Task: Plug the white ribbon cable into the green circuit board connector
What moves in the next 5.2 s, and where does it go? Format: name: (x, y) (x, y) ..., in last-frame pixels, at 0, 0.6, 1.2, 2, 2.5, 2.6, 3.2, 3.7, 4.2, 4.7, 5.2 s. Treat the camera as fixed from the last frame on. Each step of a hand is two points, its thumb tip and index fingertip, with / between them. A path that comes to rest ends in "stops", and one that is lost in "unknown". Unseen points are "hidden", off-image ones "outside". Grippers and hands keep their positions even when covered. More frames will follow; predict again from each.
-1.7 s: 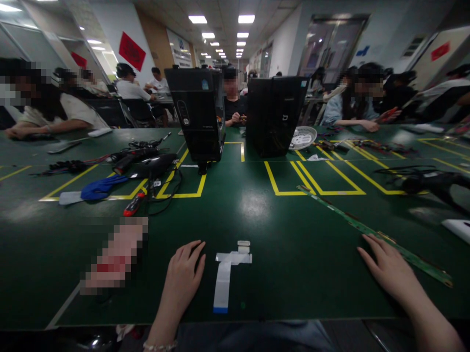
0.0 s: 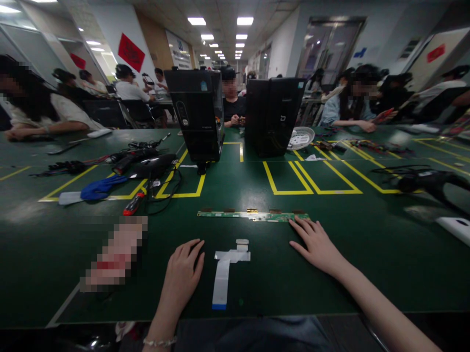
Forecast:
long green circuit board: (253, 215) (230, 223) stops
white ribbon cable: (224, 267) (224, 267) (224, 267) (227, 265) (231, 260) (233, 258) (235, 253) stops
left hand: (202, 254)/(204, 242) (202, 253)/(204, 242) (202, 253)/(205, 242) (225, 262)/(230, 249) (252, 266)/(253, 247) (255, 264)/(255, 245) (260, 259)/(258, 241) (260, 260)/(258, 240) (261, 260)/(258, 240) (259, 259)/(259, 239) (255, 258)/(259, 239)
right hand: (291, 241)/(289, 221) (273, 251)/(268, 231) (271, 224)/(264, 223) (269, 240)/(259, 228) stops

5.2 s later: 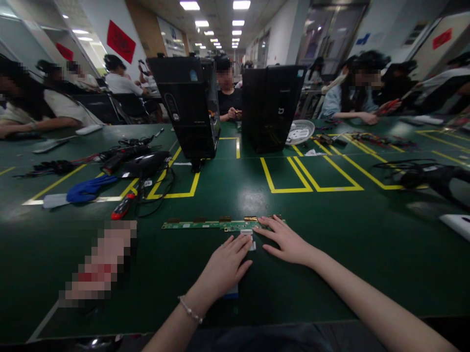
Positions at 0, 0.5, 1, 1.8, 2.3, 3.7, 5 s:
long green circuit board: (222, 225) (221, 226) (222, 226) (223, 227) (232, 231) hidden (410, 223)
left hand: (251, 262)/(255, 241) (248, 261)/(256, 241) (238, 248)/(244, 234) (196, 262)/(198, 246) stops
right hand: (264, 246)/(253, 229) (265, 247)/(254, 229) (264, 246)/(253, 229) (253, 258)/(242, 240) (265, 268)/(252, 241) unknown

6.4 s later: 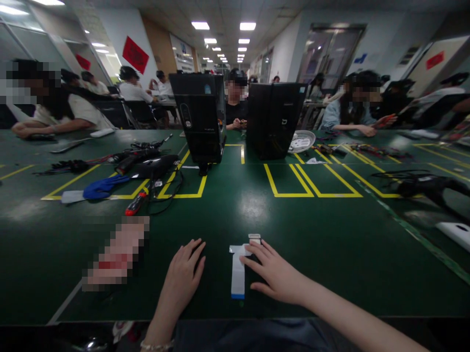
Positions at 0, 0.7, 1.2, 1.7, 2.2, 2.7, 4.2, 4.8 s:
long green circuit board: (404, 225) (404, 225) (399, 221) (386, 225) (366, 233) hidden (233, 224) (226, 228)
right hand: (252, 289)/(239, 260) (287, 239)/(281, 219) (387, 223)/(403, 223) (381, 235)/(392, 229) (403, 265)/(417, 254) unknown

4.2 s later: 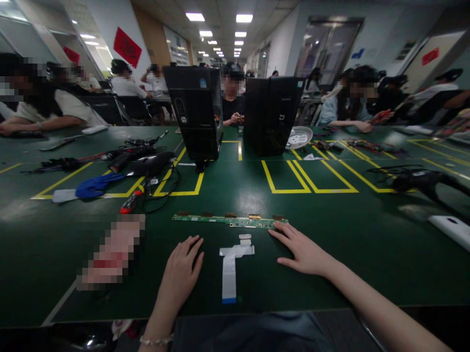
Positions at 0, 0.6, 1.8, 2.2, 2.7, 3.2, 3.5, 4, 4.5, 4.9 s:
white ribbon cable: (231, 263) (231, 263) (233, 256) (233, 254) (234, 251) (233, 252) (233, 252) (233, 251) (233, 252) (234, 256)
left hand: (201, 253)/(203, 239) (201, 253)/(203, 239) (250, 258)/(254, 241) (251, 255)/(255, 240) (250, 254)/(254, 238) (250, 256)/(253, 238) (250, 256)/(253, 238) (255, 258)/(253, 237) (253, 251)/(255, 235) (217, 242)/(220, 231)
right hand: (277, 261)/(268, 231) (275, 240)/(267, 224) (264, 239)/(254, 229) stops

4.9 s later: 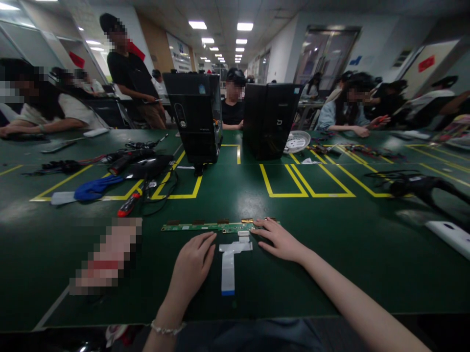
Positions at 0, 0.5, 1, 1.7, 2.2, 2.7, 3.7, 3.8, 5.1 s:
long green circuit board: (220, 227) (221, 226) (225, 227) (342, 230) (385, 230) (390, 219) (396, 225) stops
white ribbon cable: (230, 260) (230, 259) (233, 261) (323, 242) (355, 225) (367, 219) (379, 240) (379, 240) (232, 269)
left hand: (213, 246)/(216, 234) (189, 258)/(191, 245) stops
right hand: (260, 244)/(250, 231) (252, 249)/(241, 238) (257, 262)/(244, 240) (350, 264)/(344, 243) (371, 246)/(380, 238) (387, 237)/(395, 232) (390, 236)/(400, 238) (391, 236)/(401, 237) (239, 287)/(232, 262)

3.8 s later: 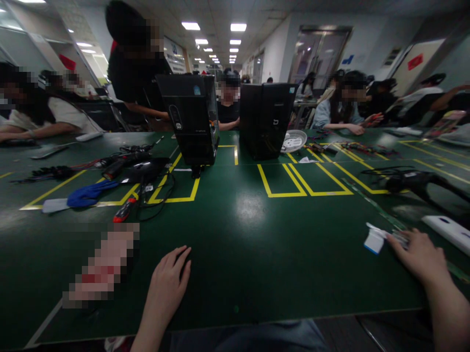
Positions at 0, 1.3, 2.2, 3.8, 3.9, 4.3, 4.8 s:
long green circuit board: (391, 220) (391, 220) (391, 220) (361, 235) (358, 236) (315, 229) (242, 234)
white ribbon cable: (377, 237) (233, 273) stops
right hand: (389, 233)/(399, 233) (240, 291)/(232, 266) (302, 241)/(298, 225) (404, 251)/(415, 246) (396, 249)/(407, 244) (349, 241)/(354, 229) (274, 248)/(280, 229)

